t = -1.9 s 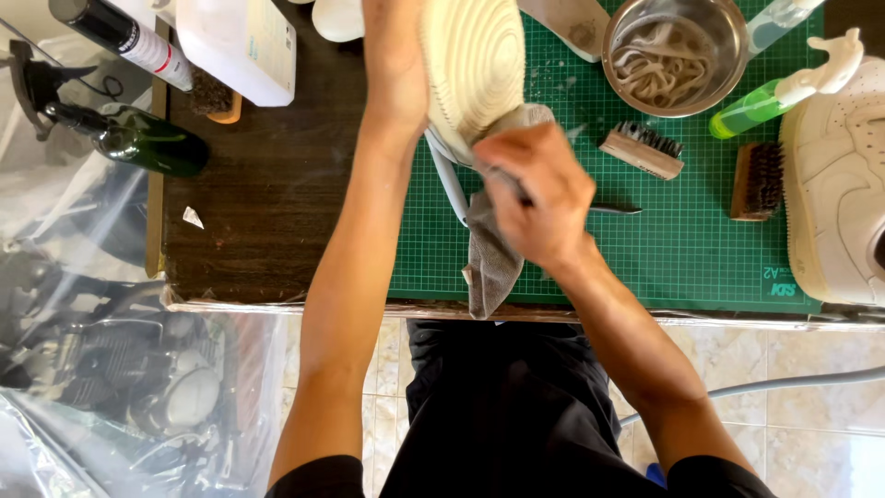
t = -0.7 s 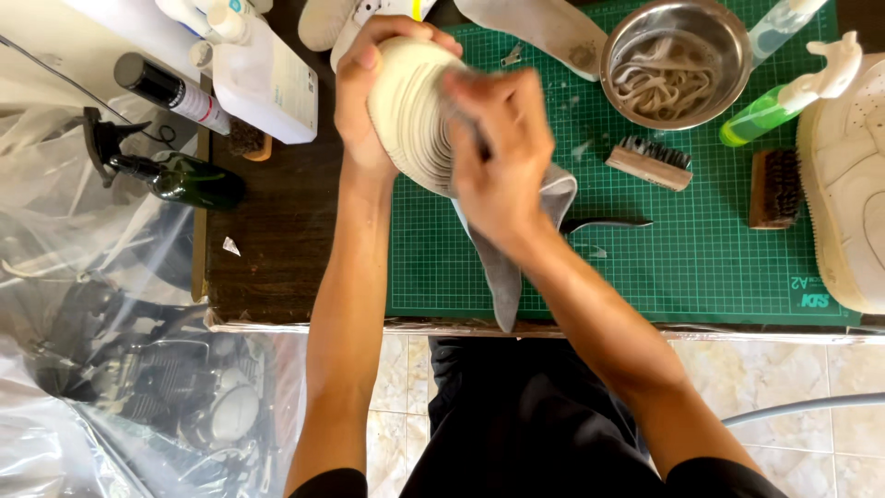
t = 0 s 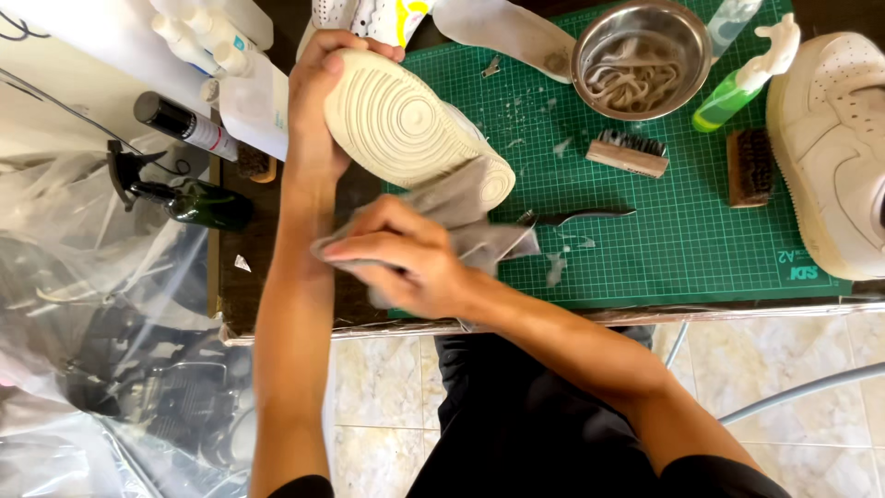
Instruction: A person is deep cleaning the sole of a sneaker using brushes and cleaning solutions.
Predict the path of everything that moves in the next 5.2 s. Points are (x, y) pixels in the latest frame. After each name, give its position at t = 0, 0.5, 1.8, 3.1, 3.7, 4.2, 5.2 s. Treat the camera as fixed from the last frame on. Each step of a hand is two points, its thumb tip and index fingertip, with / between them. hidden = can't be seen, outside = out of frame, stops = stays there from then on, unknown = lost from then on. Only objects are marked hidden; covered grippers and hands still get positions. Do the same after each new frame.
white sneaker with cream sole: (415, 131) (398, 136) (494, 175) (446, 184) (472, 184) (484, 190) (485, 207)
grey towel: (449, 221) (353, 265) (346, 225) stops
small black detailing brush: (574, 214) (574, 214) (621, 72) (631, 76) (605, 88) (517, 143) (483, 174)
left hand: (343, 63)/(361, 52) (311, 68)/(332, 62) (412, 260)/(425, 231) (451, 222)/(373, 115) (467, 231)/(390, 169) (483, 248)/(430, 195) (494, 262)/(453, 207)
right hand: (343, 261)/(325, 247) (361, 241)/(350, 227) (659, 97)/(656, 92) (638, 94)/(648, 91) (630, 105)/(631, 97) (551, 120)/(583, 149) (533, 143)/(543, 171)

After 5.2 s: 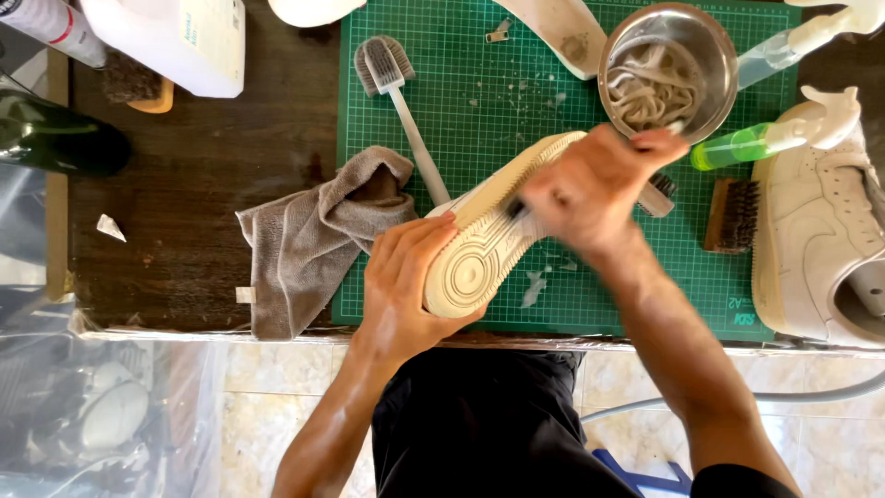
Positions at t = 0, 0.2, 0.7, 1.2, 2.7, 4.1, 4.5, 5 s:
white sneaker with cream sole: (491, 232) (494, 211) (494, 228) (501, 233) (504, 206) (477, 196) (478, 203) (476, 209)
small black detailing brush: (517, 208) (484, 256) (512, 228) (516, 216) (511, 220) (479, 215) (505, 197) (502, 204)
left hand: (489, 297)/(454, 228) (496, 293)/(454, 227) (505, 299)/(463, 230) (509, 305)/(465, 235) (498, 277)/(462, 200) (463, 269)/(433, 198) (462, 265)/(428, 196) (457, 274)/(428, 206)
right hand: (554, 159)/(559, 196) (529, 204)/(537, 249) (555, 171)/(562, 218) (570, 184)/(581, 219) (558, 174)/(549, 221) (524, 181)/(511, 215) (561, 166)/(542, 197) (548, 166)/(533, 199)

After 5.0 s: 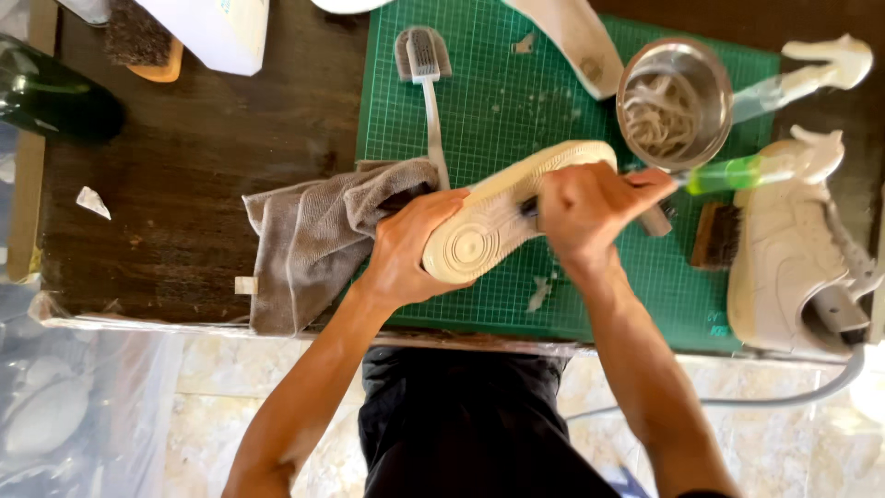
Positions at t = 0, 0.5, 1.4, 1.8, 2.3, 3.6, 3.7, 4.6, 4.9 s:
white sneaker with cream sole: (509, 210) (510, 196) (533, 199) (531, 199) (528, 199) (494, 197) (492, 195) (502, 197) (506, 198)
small black detailing brush: (531, 208) (497, 233) (696, 106) (642, 108) (662, 105) (489, 219) (493, 212) (512, 215) (514, 213)
left hand: (484, 274)/(460, 204) (490, 273)/(465, 201) (491, 261)/(461, 198) (491, 262)/(462, 196) (490, 260)/(466, 194) (498, 262)/(478, 200) (492, 261)/(472, 198) (492, 255)/(474, 200) (495, 253)/(481, 201)
right hand: (580, 175)/(564, 206) (532, 203)/(528, 236) (711, 124)/(694, 123) (679, 122)/(666, 135) (671, 115)/(671, 122) (550, 177)/(527, 210) (555, 178)/(529, 202) (568, 177)/(551, 208) (571, 178)/(552, 202)

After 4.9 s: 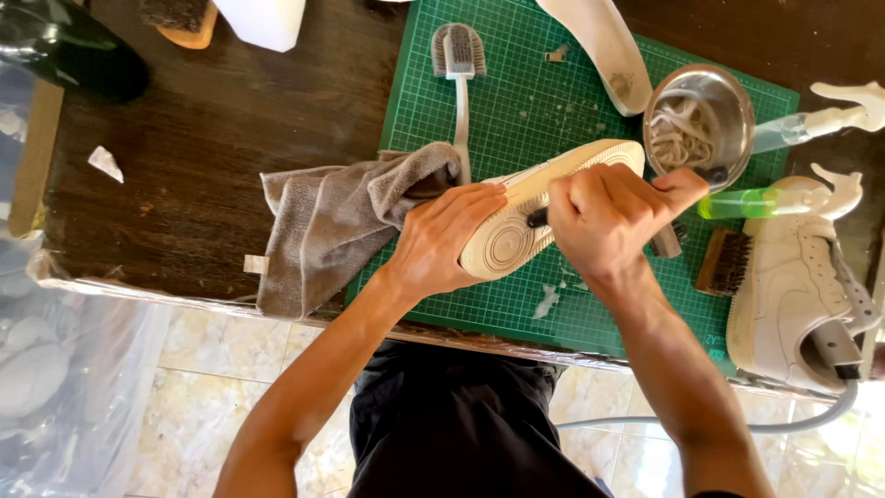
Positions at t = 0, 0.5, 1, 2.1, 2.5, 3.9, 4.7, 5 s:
white sneaker with cream sole: (534, 202) (526, 196) (547, 186) (530, 190) (539, 189) (536, 191) (524, 190) (528, 184)
small black detailing brush: (539, 217) (532, 215) (677, 163) (656, 139) (629, 165) (637, 165) (656, 136) (645, 139)
left hand: (516, 255)/(509, 202) (512, 256)/(499, 195) (516, 260)/(499, 188) (507, 254)/(488, 182) (508, 257)/(492, 183) (507, 261)/(496, 188) (506, 255)/(495, 184) (511, 250)/(492, 179)
right hand: (601, 188)/(580, 210) (589, 182)/(572, 207) (556, 187)/(561, 235) (552, 186)/(565, 219) (529, 202)/(553, 250) (562, 149)/(570, 195) (552, 176)/(568, 225) (577, 135)/(582, 189)

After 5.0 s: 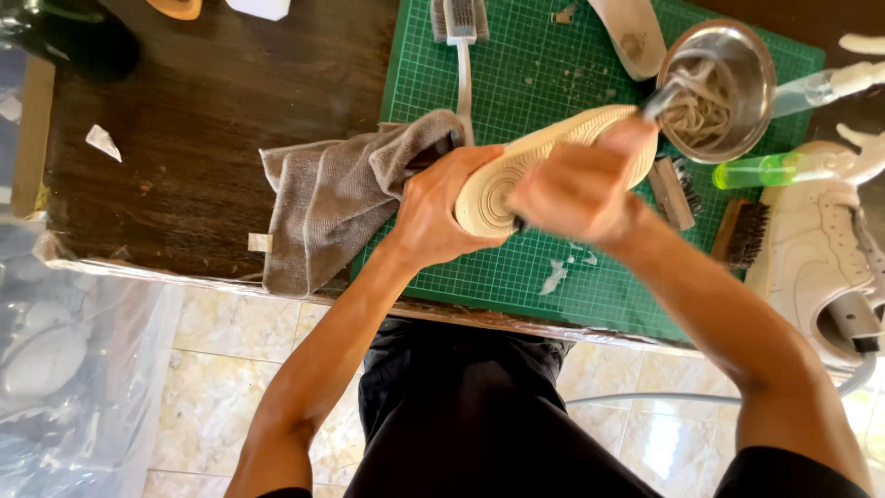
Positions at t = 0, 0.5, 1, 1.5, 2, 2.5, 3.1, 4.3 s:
white sneaker with cream sole: (532, 156) (535, 152) (539, 150) (566, 167) (572, 166) (565, 169) (538, 166) (510, 190)
small black detailing brush: (655, 105) (635, 124) (646, 103) (659, 146) (709, 99) (732, 82) (540, 182) (513, 171)
right hand: (584, 102)/(588, 161) (526, 166)/(534, 170) (610, 125)/(616, 162) (712, 88)/(687, 141) (718, 113)/(727, 106) (729, 95)/(734, 90) (562, 142)/(579, 187) (576, 151)/(567, 183)

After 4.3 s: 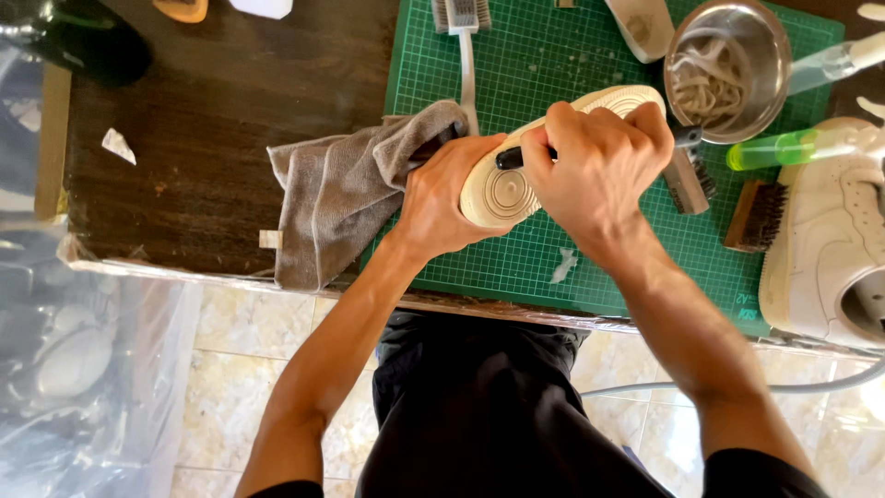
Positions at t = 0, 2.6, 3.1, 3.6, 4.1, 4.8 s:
white sneaker with cream sole: (514, 177) (512, 201) (502, 167) (548, 149) stops
small black detailing brush: (517, 158) (587, 36) (633, 79) (699, 117) (702, 141) (514, 209)
right hand: (581, 134)/(573, 167) (499, 125)/(519, 166) (533, 146)/(553, 184) (582, 151)/(583, 194) (596, 165)/(594, 199) (576, 174)/(569, 207)

